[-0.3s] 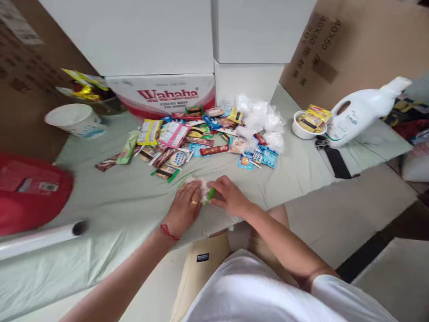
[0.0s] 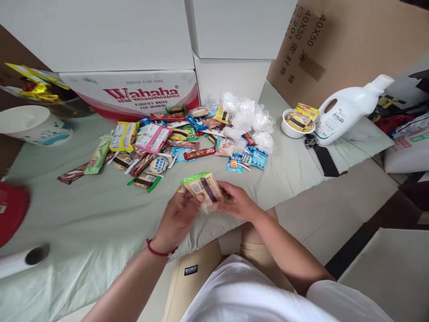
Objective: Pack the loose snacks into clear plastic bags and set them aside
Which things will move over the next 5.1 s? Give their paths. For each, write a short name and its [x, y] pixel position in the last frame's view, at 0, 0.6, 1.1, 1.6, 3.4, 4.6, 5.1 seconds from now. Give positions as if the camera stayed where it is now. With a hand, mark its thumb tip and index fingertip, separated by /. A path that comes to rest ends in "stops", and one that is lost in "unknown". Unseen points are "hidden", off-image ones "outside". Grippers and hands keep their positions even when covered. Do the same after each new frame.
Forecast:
wrapped green-edged cracker packs: [203, 191] [296, 110] [295, 114] [295, 117] [285, 102] hidden hidden
white bowl with yellow snack packs: [298, 123] [298, 123] [298, 123] [300, 126] [286, 107] [264, 87] [264, 87]
white paper cup with blue print: [35, 126] [35, 126] [35, 126] [35, 126] [35, 126] [35, 126] [23, 123]
left hand: [204, 193]/[203, 185] [232, 178]/[237, 180] [233, 180]/[238, 184] stops
right hand: [211, 205]/[209, 183] [300, 102]/[301, 109] unknown

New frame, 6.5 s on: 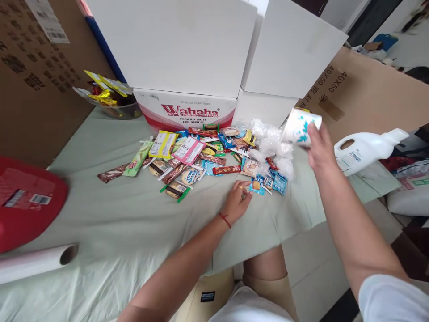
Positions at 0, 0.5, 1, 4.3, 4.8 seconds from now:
white paper cup with blue print: hidden hidden [264, 192] [308, 136] [308, 136]
clear plastic tub: [115, 102] [115, 102] [115, 102] [161, 132] [192, 90]
large yellow wafer packet: [109, 85] [109, 85] [109, 85] [151, 110] [204, 127]
left hand: [253, 193]/[253, 184] [251, 191]/[253, 192] [250, 187]/[249, 180] [160, 151]/[146, 151] [184, 118]/[180, 120]

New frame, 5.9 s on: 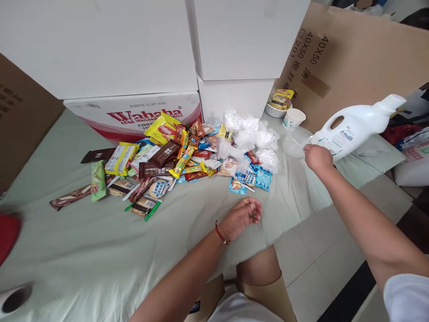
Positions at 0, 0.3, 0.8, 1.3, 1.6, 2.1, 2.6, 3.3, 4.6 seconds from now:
clear plastic tub: [298, 142] [296, 131] [290, 120] [285, 122] stops
clear plastic bag: [268, 160] [268, 160] [268, 160] [268, 160] [274, 148] [254, 196] [261, 197] [244, 181] [251, 197]
left hand: [255, 204]/[258, 205] [253, 201]/[256, 203] [253, 201]/[256, 200] [253, 206]/[255, 197] [248, 203]/[250, 193] [254, 201]/[249, 193] [254, 207]/[248, 204] [245, 198]/[240, 199] [235, 192]/[233, 192]
right hand: [308, 153]/[304, 152] [302, 141]/[299, 139] [292, 129]/[293, 124] [275, 160]/[275, 155] [275, 147]/[278, 149] [254, 198]/[259, 198] [265, 200]/[270, 200] [247, 185]/[250, 185] [253, 210]/[260, 190]

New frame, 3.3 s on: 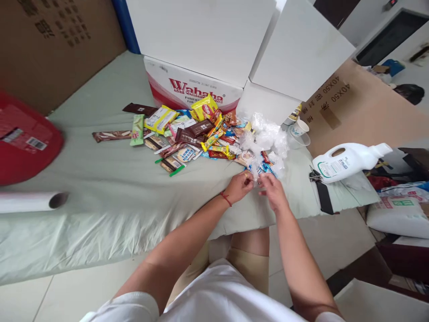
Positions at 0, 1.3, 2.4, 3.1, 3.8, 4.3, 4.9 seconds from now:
clear plastic bag: [257, 172] [260, 186] [265, 182] [258, 193] [253, 180] [260, 181] [253, 187]
left hand: [255, 185]/[251, 184] [252, 176]/[247, 177] [250, 182]/[247, 184] [242, 186]/[242, 188] [256, 176]/[249, 181] [245, 167]/[240, 172] [249, 168]/[243, 176]
right hand: [262, 174]/[261, 176] [262, 194]/[268, 182] [288, 182]/[278, 186] [278, 190]/[273, 193] [255, 184]/[256, 182] [275, 190]/[275, 189] [276, 182]/[270, 182]

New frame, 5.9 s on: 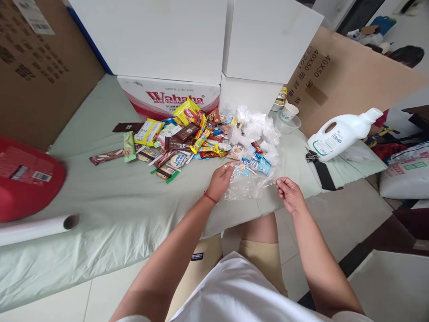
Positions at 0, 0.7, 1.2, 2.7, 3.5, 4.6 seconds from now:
clear plastic bag: [248, 182] [222, 199] [210, 208] [187, 217] [221, 215] [211, 202]
left hand: [236, 164]/[239, 165] [193, 182]/[199, 179] [175, 184]/[190, 177] [132, 225]/[134, 228] [177, 201]/[181, 211] [175, 192]/[172, 190]
right hand: [277, 180]/[279, 183] [254, 179]/[259, 178] [191, 192]/[190, 188] [229, 217]/[222, 221] [266, 216]/[260, 209] [193, 203]/[192, 190]

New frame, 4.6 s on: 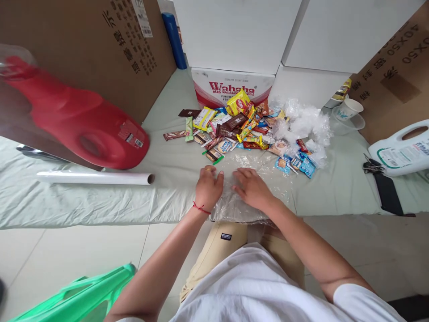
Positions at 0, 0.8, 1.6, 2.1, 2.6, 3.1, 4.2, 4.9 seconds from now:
pair of yellow snack bars: [247, 131] [247, 131] [247, 131] [249, 141] [241, 150] [242, 181] [246, 184] [249, 184]
left hand: [220, 173]/[217, 171] [228, 176]/[228, 164] stops
right hand: [234, 186]/[233, 175] [269, 163]/[268, 165] [252, 129]/[247, 128] [260, 131]/[255, 129] [245, 141]/[244, 143] [248, 188]/[248, 183] [248, 190]/[242, 178] [263, 145]/[261, 143]

